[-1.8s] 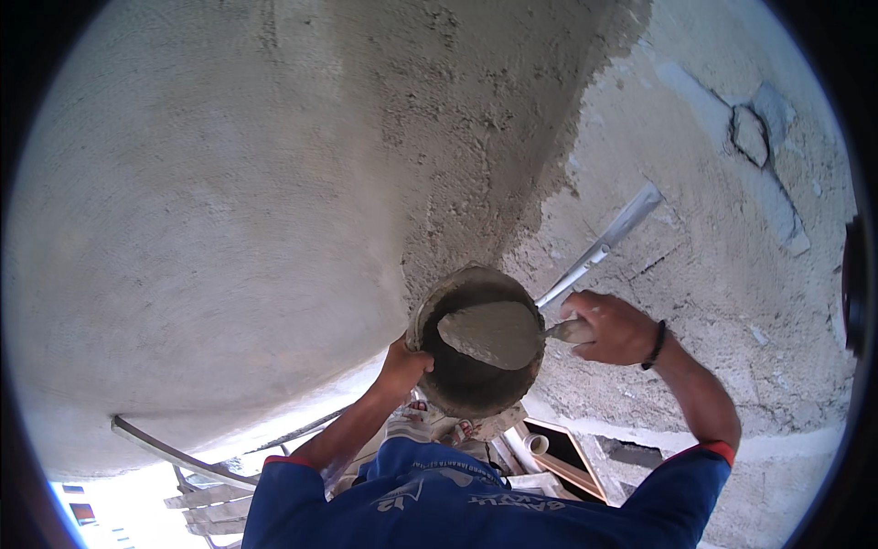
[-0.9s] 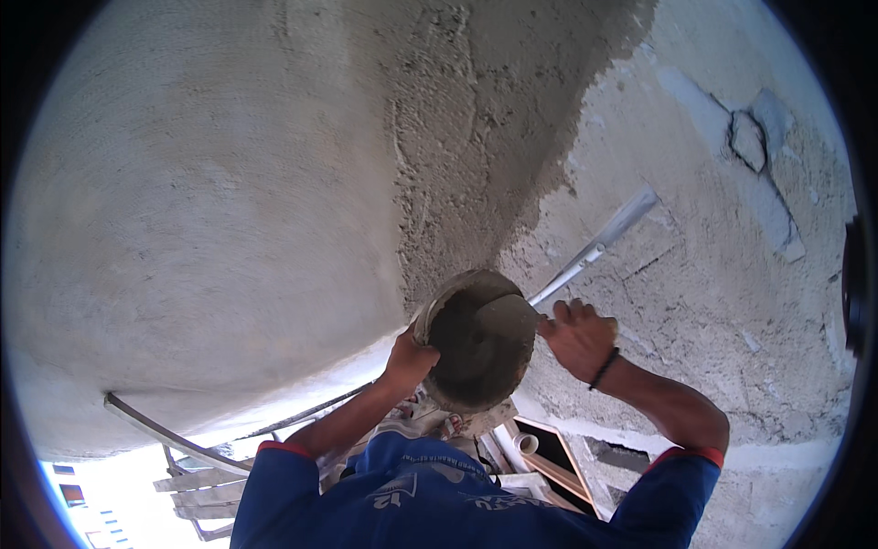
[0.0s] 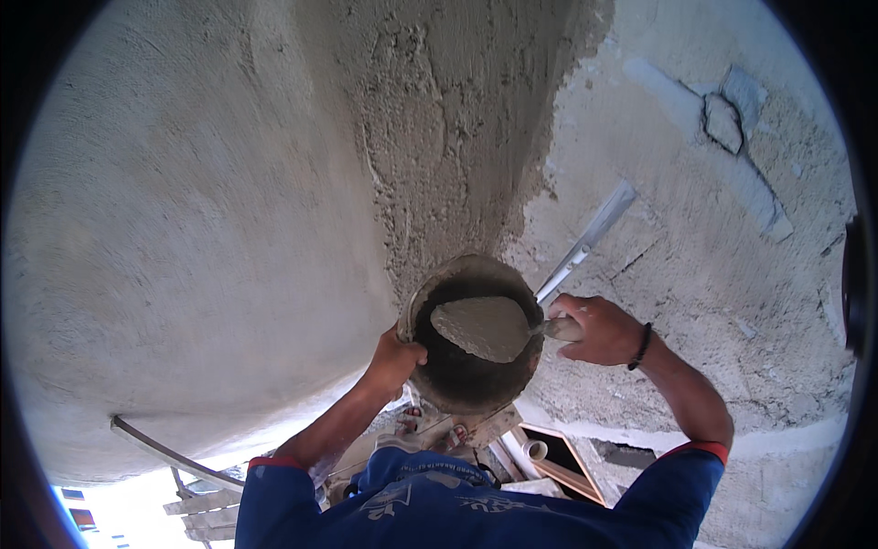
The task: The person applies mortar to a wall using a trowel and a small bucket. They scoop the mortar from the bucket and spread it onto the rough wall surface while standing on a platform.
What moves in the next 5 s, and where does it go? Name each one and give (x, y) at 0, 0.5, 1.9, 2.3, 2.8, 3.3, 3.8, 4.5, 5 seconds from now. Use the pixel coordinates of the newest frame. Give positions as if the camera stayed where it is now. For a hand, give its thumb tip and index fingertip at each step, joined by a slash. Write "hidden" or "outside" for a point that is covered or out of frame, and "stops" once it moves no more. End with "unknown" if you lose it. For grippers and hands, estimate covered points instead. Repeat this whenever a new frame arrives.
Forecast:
small mortar bucket: (472, 336) (465, 335) (503, 317) (480, 315) (489, 315) (522, 316) (512, 313) (474, 323) (463, 349)
pointed trowel with wooden handle: (502, 328) (561, 62) (526, 311) (526, 166) (549, 290) (539, 332) (523, 317) (533, 310) (593, 150)
left hand: (422, 357)/(429, 324) (420, 359)/(424, 333) (449, 329)/(456, 303) (434, 338)/(438, 316) (445, 325)/(453, 300) (486, 314)/(491, 273) (467, 322)/(475, 300) (433, 342)/(436, 320) (426, 366)/(430, 347)
right hand: (564, 350)/(557, 317) (621, 98)/(614, 77) (587, 332)/(578, 303) (598, 168)/(587, 154) (599, 293)/(594, 284) (557, 347)/(551, 335) (567, 345)/(562, 316) (597, 312)/(590, 287) (646, 174)/(637, 157)

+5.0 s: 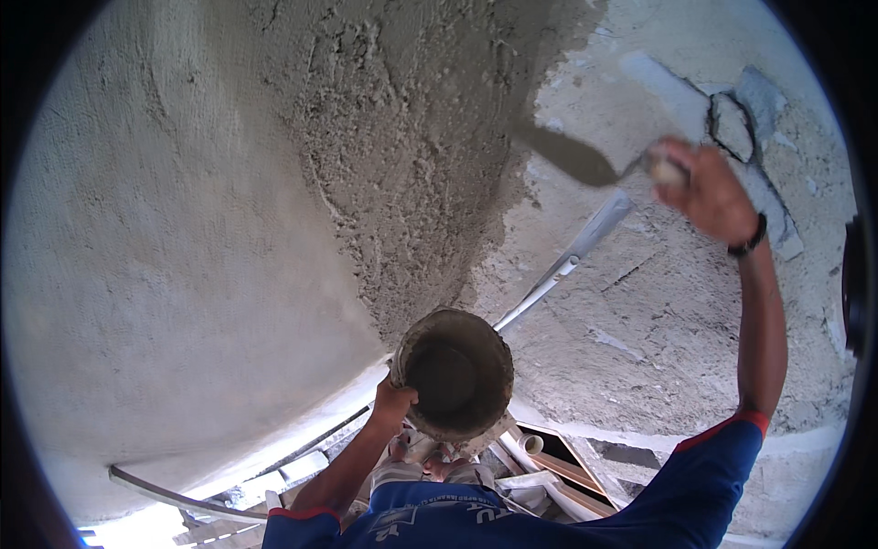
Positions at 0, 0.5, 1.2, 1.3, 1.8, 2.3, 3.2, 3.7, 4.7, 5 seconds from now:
small mortar bucket: (453, 375) (497, 350) (514, 334) (508, 327) (478, 323) (498, 324) (427, 325) (416, 343) (490, 338) (460, 328)
pointed trowel with wooden handle: (590, 162) (537, 328) (533, 335) (548, 325) (635, 54) (554, 317) (491, 309) outside (481, 347) (503, 320)
left hand: (416, 396)/(418, 374) (457, 354)/(462, 315) (464, 348)/(470, 315) (455, 346)/(460, 316) (430, 344)/(435, 318) (452, 338)/(459, 310) (367, 366)/(370, 323) (360, 381)/(363, 346) (437, 348)/(440, 306) (391, 359)/(393, 315)
right hand: (651, 189)/(640, 169) (556, 356)/(557, 344) (583, 363)/(579, 332) (611, 348)/(606, 314) (702, 86)/(704, 71) (586, 335)/(586, 320) (609, 297)/(598, 253) (675, 36)/(655, 1) (533, 360)/(522, 336) (587, 319)/(580, 288)

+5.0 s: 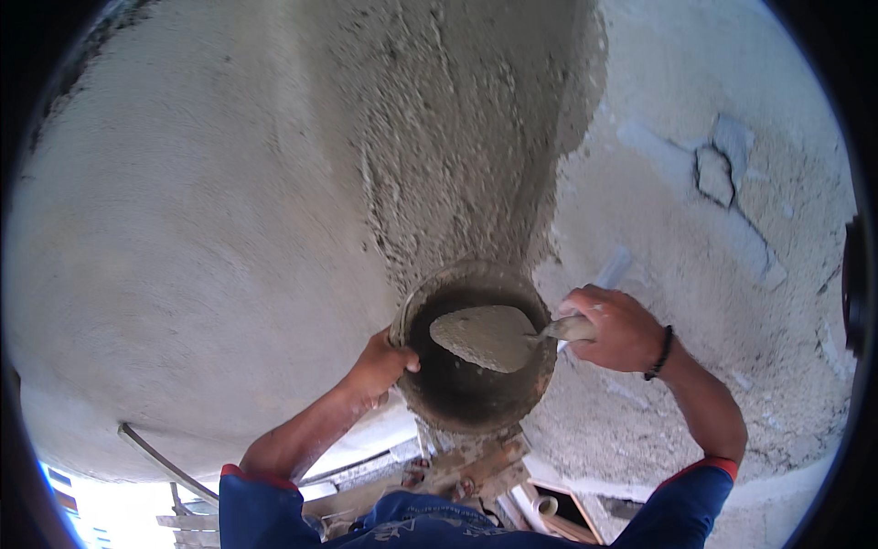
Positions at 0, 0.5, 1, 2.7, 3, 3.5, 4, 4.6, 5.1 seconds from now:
small mortar bucket: (475, 349) (449, 358) (462, 371) (497, 323) (494, 339) (514, 337) (528, 344) (509, 307) (495, 328)
pointed trowel with wooden handle: (505, 336) (478, 2) (530, 352) (613, 70) (610, 244) (568, 324) (516, 370) (571, 288) (645, 16)
left hand: (414, 365)/(422, 333) (391, 384)/(397, 353) (410, 384)/(418, 358) (430, 327)/(436, 301) (434, 344)/(439, 323) (471, 338)/(481, 315) (486, 338)/(498, 304) (443, 317)/(450, 286) (437, 341)/(445, 316)
right hand: (574, 340)/(570, 315) (561, 37)/(551, 28) (594, 347)/(583, 332) (656, 89)/(658, 79) (681, 264)/(670, 241) (574, 349)/(579, 345) (546, 391)/(549, 370) (658, 319)/(660, 275) (710, 55)/(711, 50)

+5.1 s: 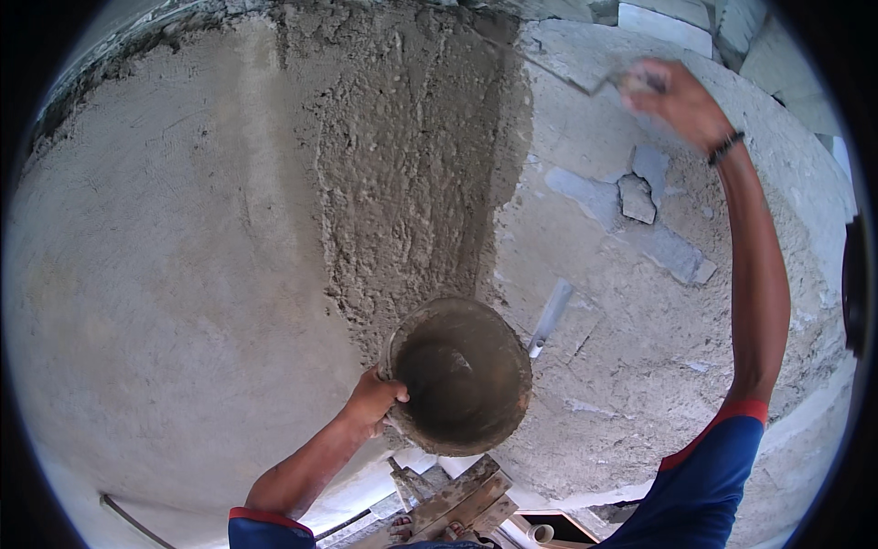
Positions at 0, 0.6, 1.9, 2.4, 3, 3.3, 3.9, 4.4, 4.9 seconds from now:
small mortar bucket: (456, 376) (490, 382) (449, 364) (461, 383) (496, 382) (488, 370) (460, 409) (471, 417) (484, 401)
pointed trowel with wooden handle: (565, 78) (529, 369) (505, 82) (515, 344) (492, 404) (503, 366) (559, 161) (527, 409) (507, 411)
left hand: (405, 395)/(409, 371) (453, 384)/(458, 363) (390, 384)/(394, 351) (412, 393)/(415, 368) (464, 382)/(472, 354) (443, 379)/(446, 357) (418, 424)/(421, 404) (434, 427)/(441, 404) (456, 412)/(460, 370)
right hand: (622, 103)/(625, 97) (537, 391)/(539, 384) (565, 111)/(564, 102) (568, 340)/(561, 326) (518, 420)/(517, 401) (554, 388)/(552, 361) (611, 181)/(611, 167) (557, 416)/(552, 408) (520, 425)/(520, 419)

